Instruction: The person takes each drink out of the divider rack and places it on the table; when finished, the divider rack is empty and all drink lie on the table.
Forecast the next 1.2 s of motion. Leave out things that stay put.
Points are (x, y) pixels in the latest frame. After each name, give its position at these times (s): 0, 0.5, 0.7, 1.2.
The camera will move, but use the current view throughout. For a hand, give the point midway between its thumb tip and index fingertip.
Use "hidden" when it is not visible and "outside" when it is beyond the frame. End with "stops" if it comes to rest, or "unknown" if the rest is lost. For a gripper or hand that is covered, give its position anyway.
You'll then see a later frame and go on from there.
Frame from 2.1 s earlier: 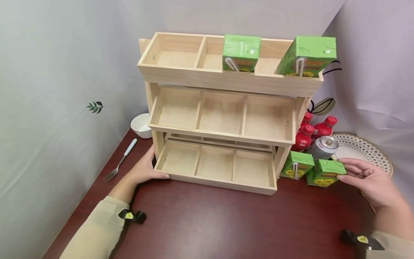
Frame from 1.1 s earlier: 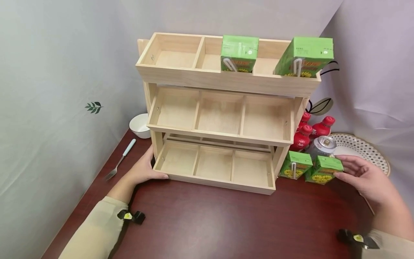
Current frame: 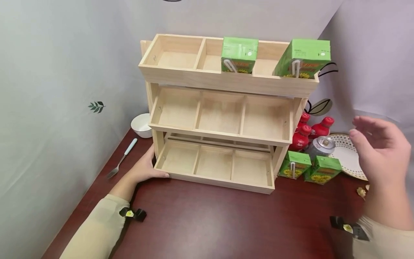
right hand: (360, 128) (347, 77) (334, 62) (317, 54)

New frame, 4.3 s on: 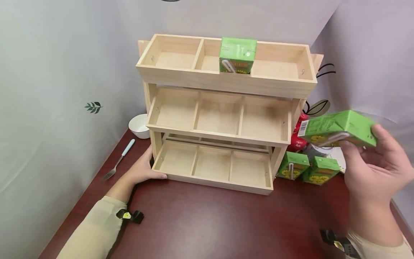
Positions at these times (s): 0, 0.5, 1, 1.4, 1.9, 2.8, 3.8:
green drink carton: hidden (320, 152) (303, 177) (301, 180) (295, 182) stops

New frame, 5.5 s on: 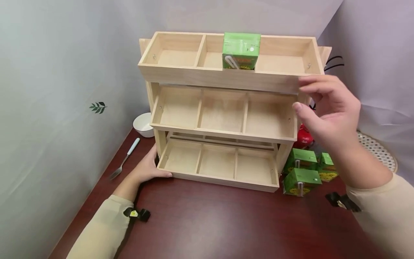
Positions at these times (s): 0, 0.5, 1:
right hand: (300, 98) (274, 70) (250, 49)

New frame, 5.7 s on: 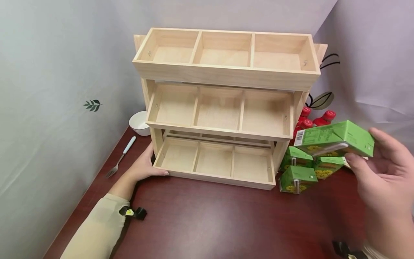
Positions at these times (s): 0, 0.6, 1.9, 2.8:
green drink carton: (334, 140) (344, 147) (341, 179) (330, 182)
right hand: (362, 146) (371, 152) (363, 176) (347, 180)

